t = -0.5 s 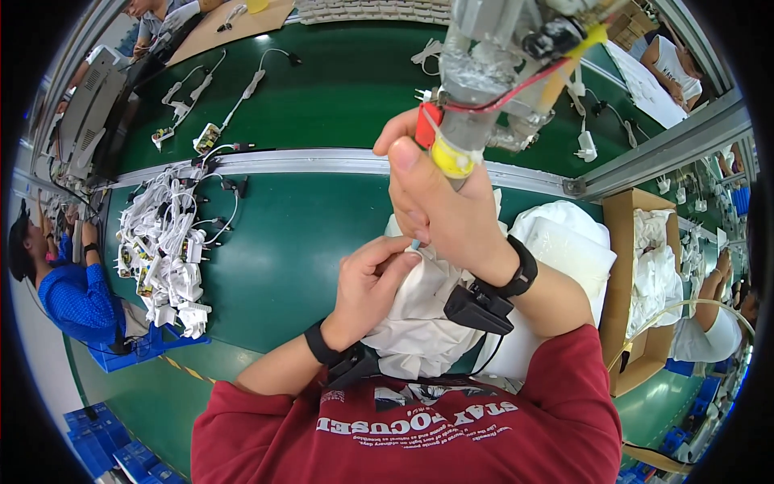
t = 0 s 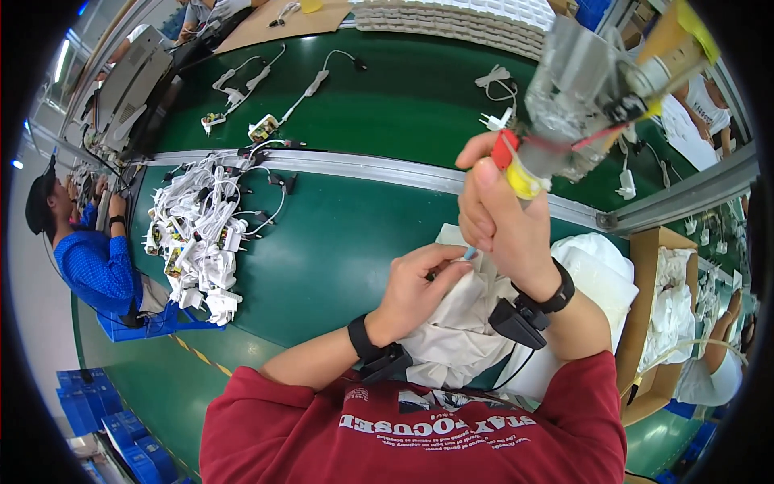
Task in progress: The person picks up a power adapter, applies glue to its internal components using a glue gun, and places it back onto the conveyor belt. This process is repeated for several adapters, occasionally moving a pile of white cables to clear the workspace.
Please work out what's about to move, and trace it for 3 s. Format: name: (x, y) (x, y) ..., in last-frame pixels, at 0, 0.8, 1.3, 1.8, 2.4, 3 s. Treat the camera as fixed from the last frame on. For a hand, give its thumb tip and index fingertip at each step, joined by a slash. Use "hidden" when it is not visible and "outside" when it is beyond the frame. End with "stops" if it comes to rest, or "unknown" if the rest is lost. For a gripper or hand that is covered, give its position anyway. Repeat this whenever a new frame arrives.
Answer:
glue gun with red switch, yellow tape and blue nozzle: (539, 159) (565, 126) (568, 120) (568, 118) (556, 126) (550, 130)
open white power adapter with cable: (262, 127) (340, 95) (466, 227) (465, 225) (450, 210) hidden
left hand: (461, 265)/(463, 254) (338, 93)/(345, 100) (467, 249)/(480, 227) (466, 253)/(480, 225) (453, 230)/(469, 211) unknown
right hand: (490, 151)/(469, 161) (513, 120)/(495, 130) (519, 106)/(506, 123) (522, 103)/(507, 125) (515, 115)/(500, 142) (513, 123)/(486, 136)

